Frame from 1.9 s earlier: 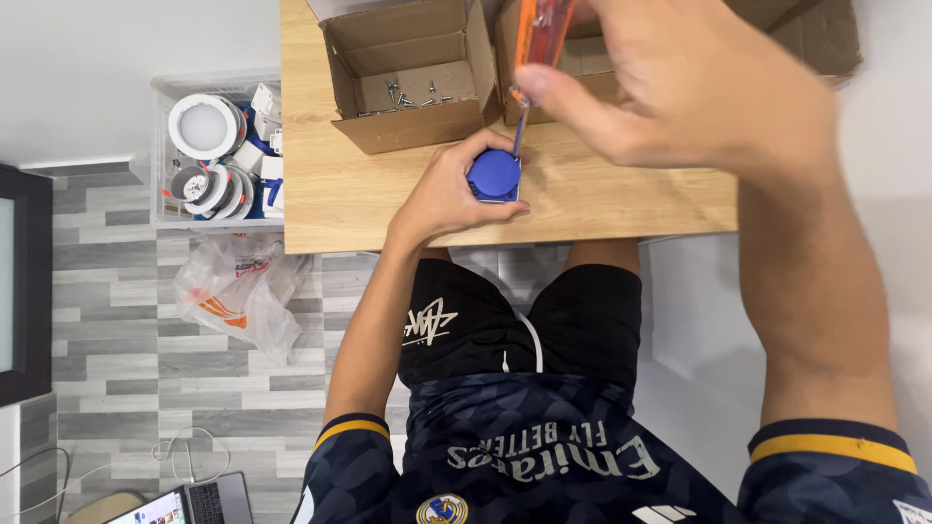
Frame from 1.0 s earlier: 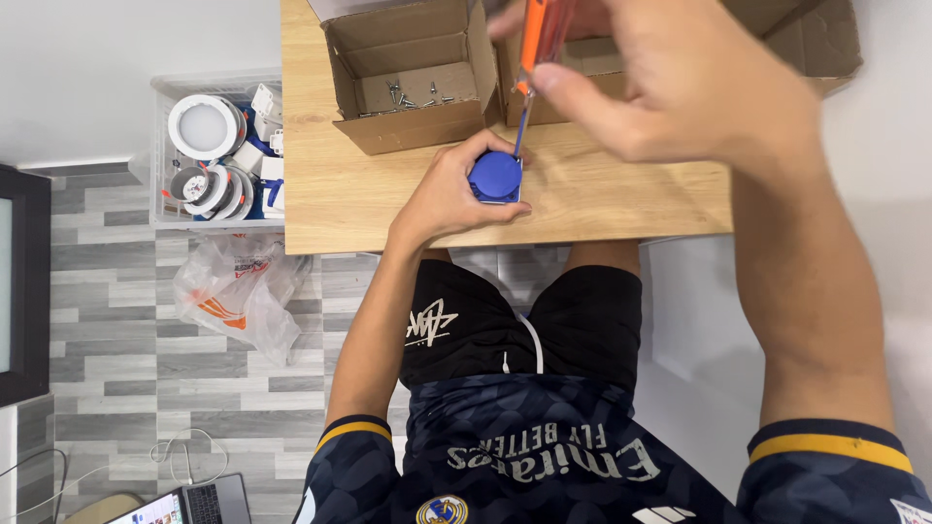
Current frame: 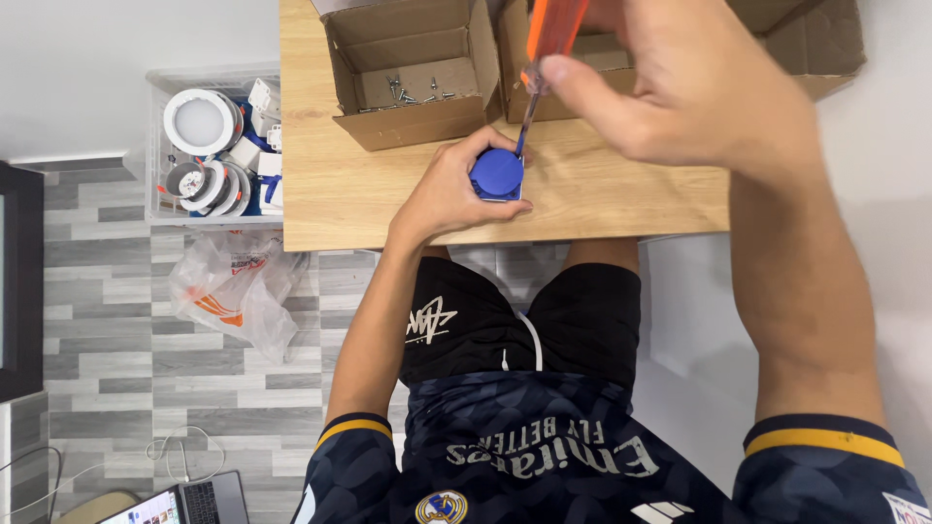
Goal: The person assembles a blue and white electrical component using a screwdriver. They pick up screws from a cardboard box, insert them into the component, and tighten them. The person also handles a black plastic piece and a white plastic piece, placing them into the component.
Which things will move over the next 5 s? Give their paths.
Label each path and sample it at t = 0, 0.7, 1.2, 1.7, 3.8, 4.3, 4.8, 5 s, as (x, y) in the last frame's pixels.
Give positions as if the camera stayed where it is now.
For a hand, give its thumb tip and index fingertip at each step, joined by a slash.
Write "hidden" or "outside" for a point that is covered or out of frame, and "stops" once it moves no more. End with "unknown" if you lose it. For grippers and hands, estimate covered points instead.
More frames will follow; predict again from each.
orange-handled screwdriver: (537, 70) (552, 77) (539, 86) (551, 70) (775, 290) (692, 196) (558, 44) (490, 27)
small silver screw: (518, 156) (517, 160) (512, 157) (512, 156) (590, 245) (487, 143) stops
left hand: (533, 218)/(521, 168) (532, 218)/(519, 168) (531, 218)/(519, 167) (533, 225)/(521, 174) (514, 173)/(486, 155) (507, 172)/(486, 151) (522, 176)/(487, 147) (528, 179)/(486, 147)
right hand: (552, 66)/(528, 42) (495, 50)/(589, 29) (557, 84)/outside (486, 59)/outside (837, 282)/(793, 284) unknown

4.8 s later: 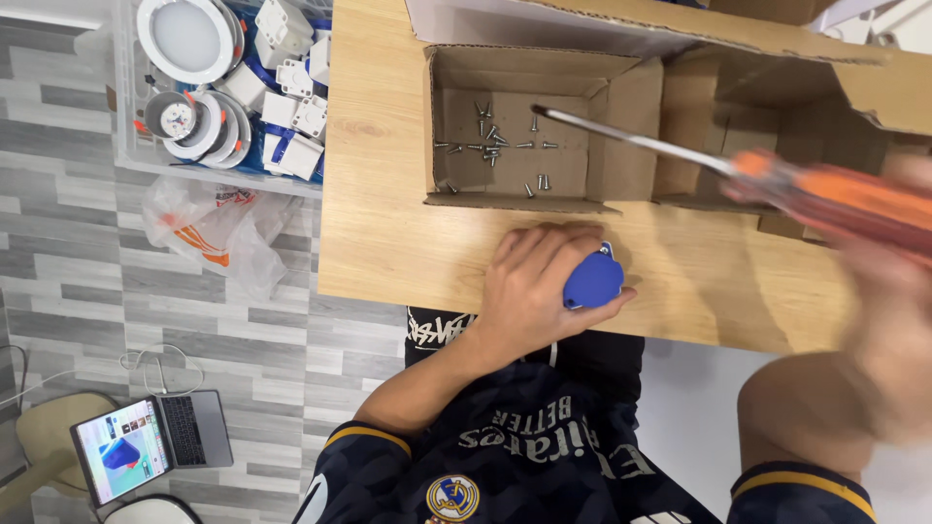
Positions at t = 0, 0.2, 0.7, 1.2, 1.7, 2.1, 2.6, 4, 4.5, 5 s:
orange-handled screwdriver: (750, 175) (684, 153) (761, 209) (840, 351) (727, 367) (717, 369) (710, 374) (876, 338) (835, 341) (830, 343)
blue and white electrical socket: (593, 279) (593, 280) (592, 288) (602, 307) (602, 307) (602, 307) (602, 307) (602, 307) (613, 302) (617, 310)
small silver screw: (604, 249) (607, 250) (611, 259) (619, 275) (619, 275) (619, 275) (619, 275) hidden hidden hidden
small silver screw: (533, 124) (533, 124) (536, 118) (581, 207) (535, 283) (511, 281) (517, 285) (622, 288) (637, 284) (642, 284)
left hand: (636, 297)/(602, 251) (642, 304)/(601, 252) (638, 347)/(601, 263) (580, 317)/(565, 283) (564, 344)/(570, 333) (531, 338)/(537, 325) (531, 329)/(546, 319) (602, 345)/(657, 302) (630, 311)/(641, 283) (633, 341)/(652, 290)
right hand: (804, 201)/(850, 166) (733, 192)/(828, 174) (848, 251)/outside (926, 437)/outside (793, 417)/(850, 413) (784, 416)/(832, 409) (765, 424)/(826, 422) outside (904, 333)/outside outside

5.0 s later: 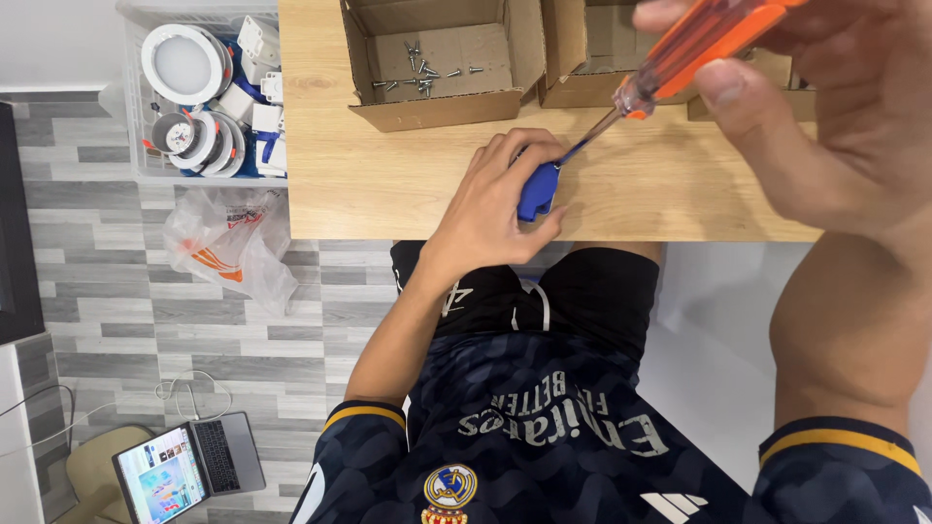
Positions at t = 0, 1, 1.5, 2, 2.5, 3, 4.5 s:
orange-handled screwdriver: (638, 93) (615, 98) (631, 110) (634, 102) (627, 104) (636, 118) (618, 107)
small silver screw: (558, 164) (558, 168) (559, 166) (561, 166) (562, 165) (559, 167) (596, 163)
right hand: (711, 65)/(725, 8) (615, 109)/(660, 25) (593, 114)/(699, 68) (579, 98)/(695, 66) (605, 115)/(659, 76) (545, 124)/(702, 82) (638, 119)/(588, 44)

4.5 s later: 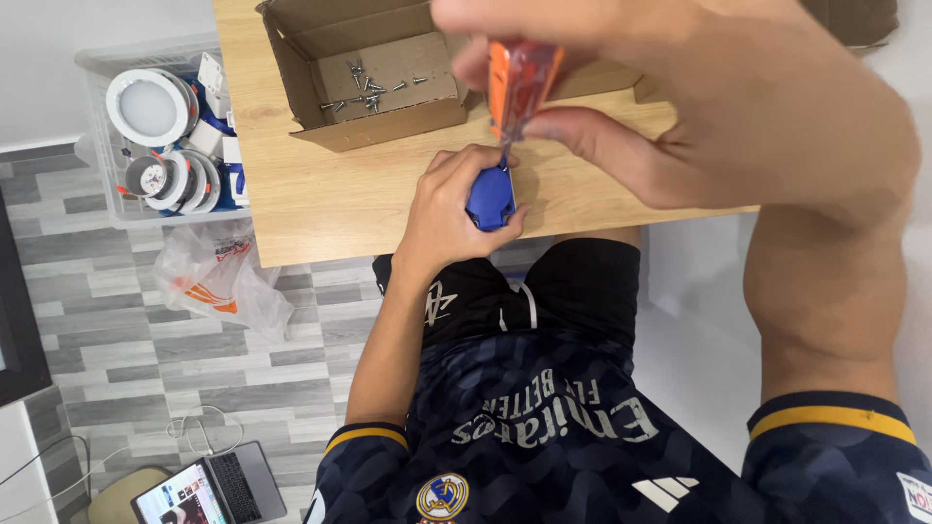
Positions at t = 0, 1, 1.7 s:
orange-handled screwdriver: (514, 108) (580, 110) (638, 107)
blue and white electrical socket: (491, 196) (519, 190) (547, 190)
small silver screw: (504, 164) (550, 164) (574, 158)
left hand: (528, 218)/(511, 175) (555, 214)/(543, 164) (582, 215)/(573, 164)
right hand: (539, 116)/(469, 52) (604, 116)/(532, 7) (554, 89)/(679, 9)

